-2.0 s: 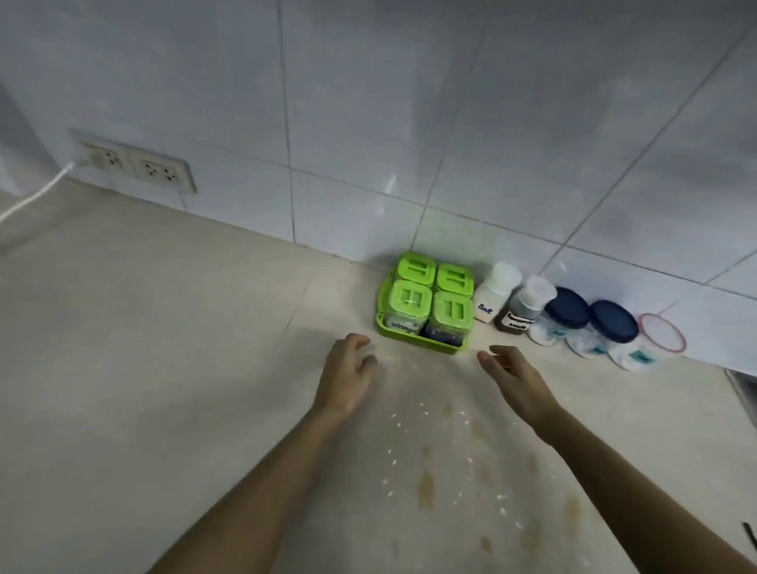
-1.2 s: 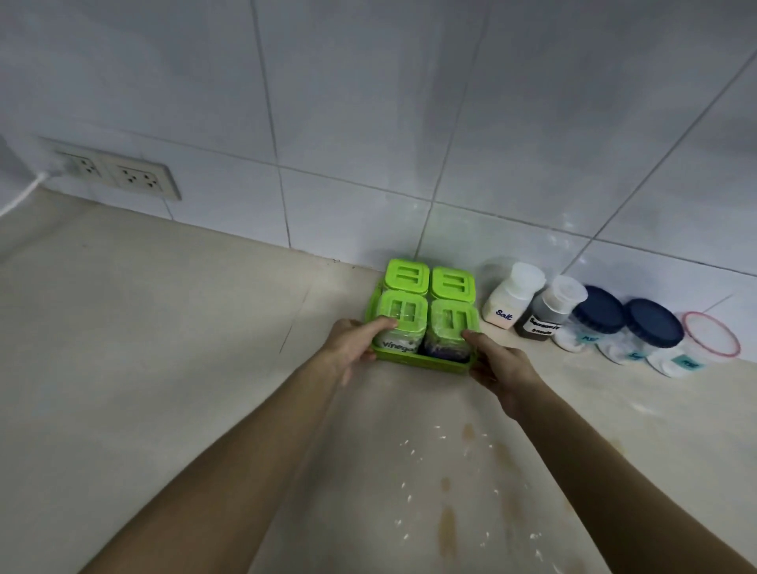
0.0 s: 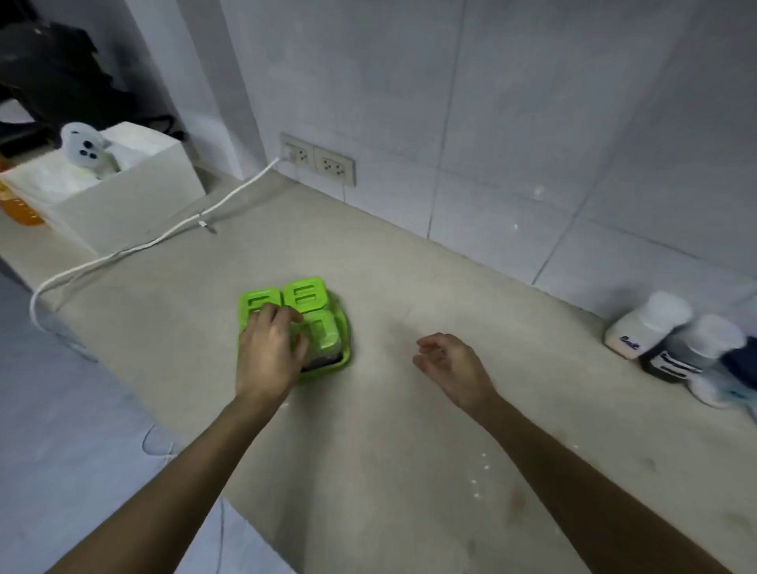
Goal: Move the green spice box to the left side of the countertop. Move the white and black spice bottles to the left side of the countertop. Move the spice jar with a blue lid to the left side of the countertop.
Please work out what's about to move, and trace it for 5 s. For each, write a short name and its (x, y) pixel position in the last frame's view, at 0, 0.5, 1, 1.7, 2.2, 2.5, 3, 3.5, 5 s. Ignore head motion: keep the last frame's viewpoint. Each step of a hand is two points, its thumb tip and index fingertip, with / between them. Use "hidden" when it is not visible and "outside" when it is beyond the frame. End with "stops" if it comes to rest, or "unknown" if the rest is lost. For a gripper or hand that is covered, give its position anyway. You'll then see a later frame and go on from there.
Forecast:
green spice box set in tray: (298, 325) (272, 323) stops
white salt bottle: (646, 325) (646, 325) (651, 339) (495, 299) (355, 286) (355, 288) (351, 279) stops
black sauce bottle with clear cap: (691, 349) (691, 349) (682, 349) (562, 305) (396, 285) stops
spice jar with blue lid: (729, 376) (729, 376) (729, 376) (729, 376) (729, 376) (729, 376) (729, 376) (737, 373) (369, 325)
spice jar with blue lid: outside outside outside outside outside outside outside outside (419, 326)
left hand: (297, 342)/(294, 327) (620, 341)/(621, 312) (657, 323)/(694, 296) (500, 292)/(507, 264) (360, 274)/(359, 251) (371, 260)/(362, 246) (604, 307)/(595, 296) outside (385, 342)/(373, 303)
right hand: (415, 361)/(418, 349) (747, 374)/(741, 349) (697, 344)/(711, 310) (553, 294)/(567, 264) (389, 276)/(395, 248) (390, 284)/(397, 246) (671, 384)/(690, 362) outside (406, 341)/(435, 294)

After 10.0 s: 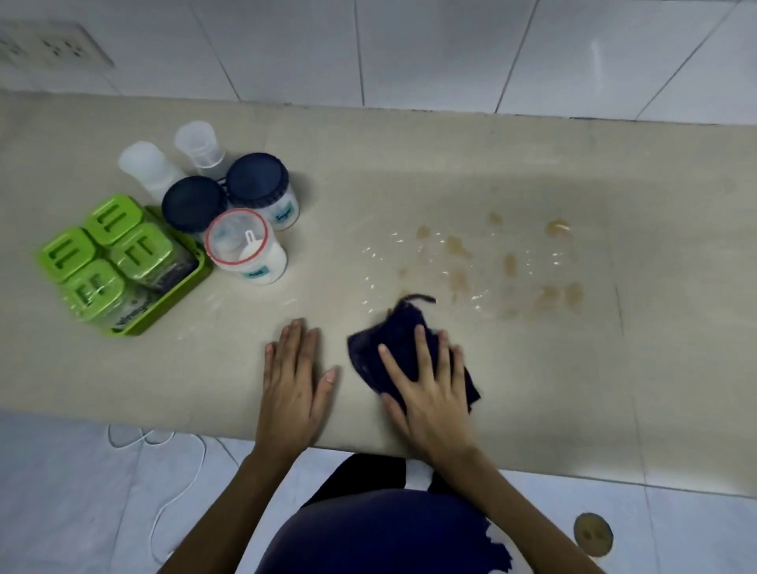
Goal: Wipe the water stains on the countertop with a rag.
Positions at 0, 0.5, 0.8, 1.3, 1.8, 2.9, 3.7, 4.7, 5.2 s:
dark blue rag: (408, 357) (488, 339) (358, 333) (482, 305) (451, 233) (501, 293) (508, 314) (438, 285) (404, 208)
left hand: (332, 367)/(312, 328) (325, 371)/(307, 331) (320, 371)/(300, 330) (319, 371)/(300, 330) (319, 370)/(301, 334) (446, 377)/(435, 329) (446, 375)/(434, 327) (400, 338)/(368, 310) (399, 339)/(369, 310)
right hand: (388, 390)/(390, 343) (460, 363)/(473, 327) (336, 361)/(338, 319) (445, 330)/(469, 293) (437, 252)/(452, 222) (491, 322)/(490, 282) (519, 343)/(503, 304) (446, 318)/(422, 288) (397, 233)/(385, 203)

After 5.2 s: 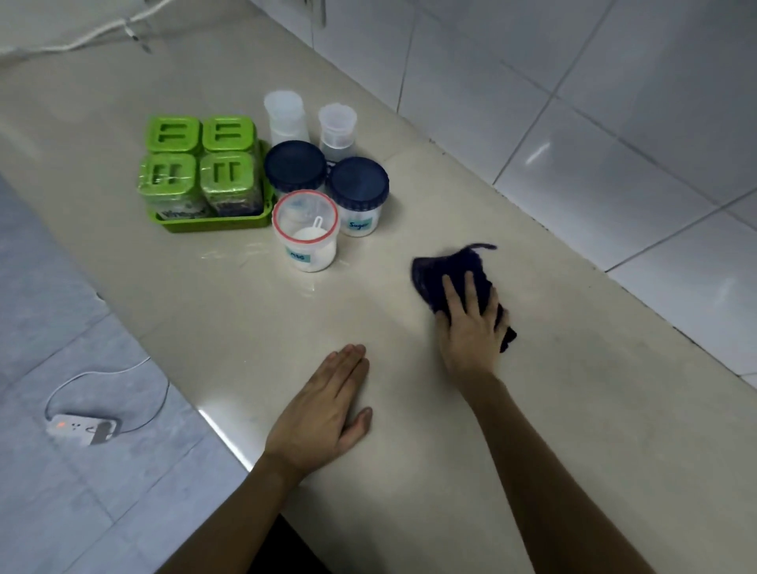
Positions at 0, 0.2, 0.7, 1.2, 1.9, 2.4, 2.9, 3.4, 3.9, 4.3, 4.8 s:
dark blue rag: (461, 293) (438, 321) (449, 397) (461, 352) (490, 457) (430, 417) (370, 380) (550, 557) outside outside outside
left hand: (369, 406)/(364, 358) (369, 406)/(363, 360) (371, 407)/(364, 359) (371, 408)/(364, 359) (377, 447)/(387, 408) (304, 406)/(302, 369) (318, 424)/(322, 384) (455, 534)/(472, 495) (465, 545)/(475, 497) (362, 436)/(365, 396) (271, 323)/(269, 298)
right hand: (439, 310)/(449, 278) (444, 351)/(438, 316) (446, 449)/(451, 405) (456, 400)/(474, 367) (515, 562)/(537, 520) (425, 506)/(438, 459) (369, 466)/(374, 421) outside outside (411, 542)/(449, 495) (312, 393)/(331, 341)

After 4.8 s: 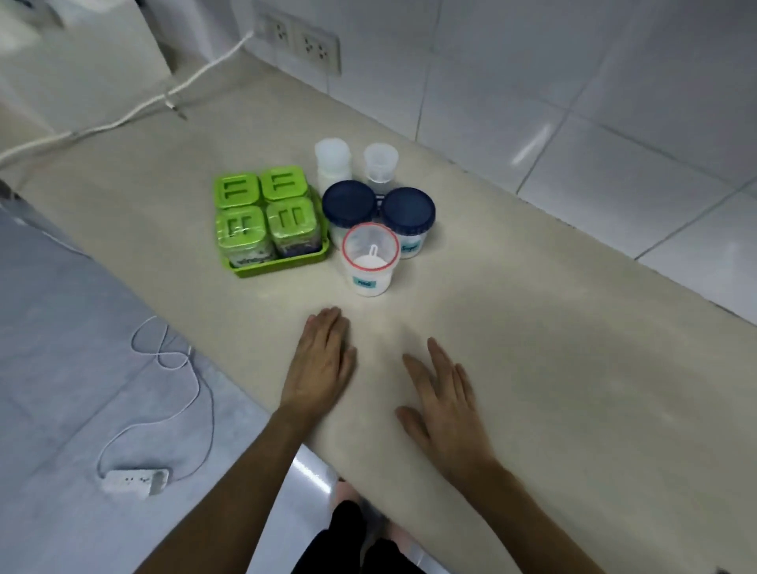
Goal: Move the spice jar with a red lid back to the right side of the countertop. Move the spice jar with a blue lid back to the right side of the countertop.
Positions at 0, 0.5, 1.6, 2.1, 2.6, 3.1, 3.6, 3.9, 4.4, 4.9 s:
spice jar with blue lid: (349, 209) (349, 209) (349, 209) (349, 209) (349, 209) (352, 205) (390, 223) (543, 265) (712, 280) (749, 292)
spice jar with blue lid: (407, 220) (407, 220) (407, 220) (407, 220) (407, 220) (400, 217) (503, 243) (677, 291) outside outside
spice jar with red lid: (371, 258) (387, 264) outside outside hidden hidden hidden outside stops
left hand: (349, 347)/(339, 325) (364, 357)/(356, 333) (564, 383)/(556, 361) (562, 383)/(556, 359) (498, 340)/(493, 316) (361, 217)/(332, 185) (403, 239)/(379, 202) (561, 291)/(547, 244) (715, 295)/(703, 247) (746, 308)/(733, 259)
right hand: (403, 405)/(412, 355) (353, 278)/(389, 242) outside outside (604, 321)/(620, 294) (384, 235)/(409, 187) (485, 255)/(522, 216) (664, 295)/(717, 271) outside outside

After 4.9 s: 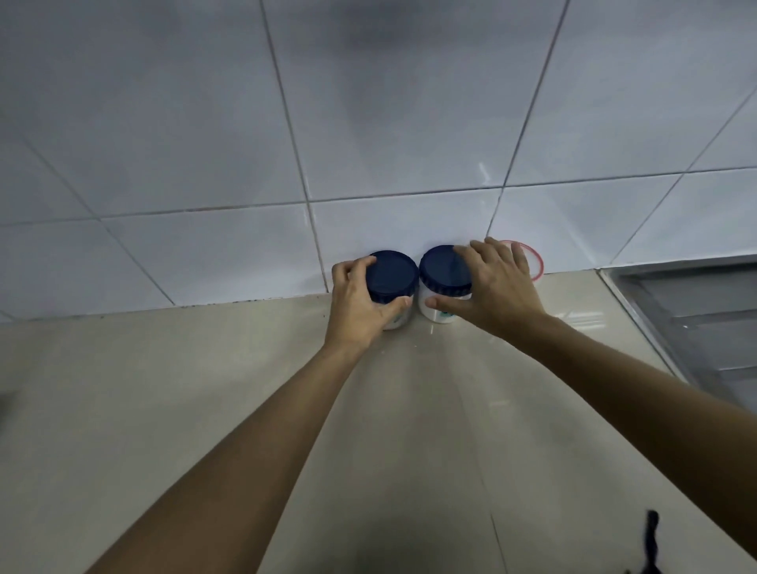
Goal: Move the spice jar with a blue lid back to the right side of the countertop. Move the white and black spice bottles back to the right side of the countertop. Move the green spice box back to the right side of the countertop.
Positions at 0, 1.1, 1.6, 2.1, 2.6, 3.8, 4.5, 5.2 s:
green spice box set in tray: outside outside outside outside hidden outside (58, 424) (218, 338)
white salt bottle: outside outside outside (193, 345) (295, 293) hidden (309, 285) (309, 285)
black sauce bottle with clear cap: outside outside outside (298, 295) (336, 282) hidden (331, 283) (331, 283)
left hand: (406, 296)/(371, 257) outside outside (180, 338)/(182, 294) (286, 279)/(285, 246) outside outside (142, 349)/(139, 340)
right hand: (432, 301)/(459, 254) outside outside (285, 290)/(286, 255) (332, 279)/(323, 239) outside (60, 441)/(87, 440) (233, 338)/(260, 345)

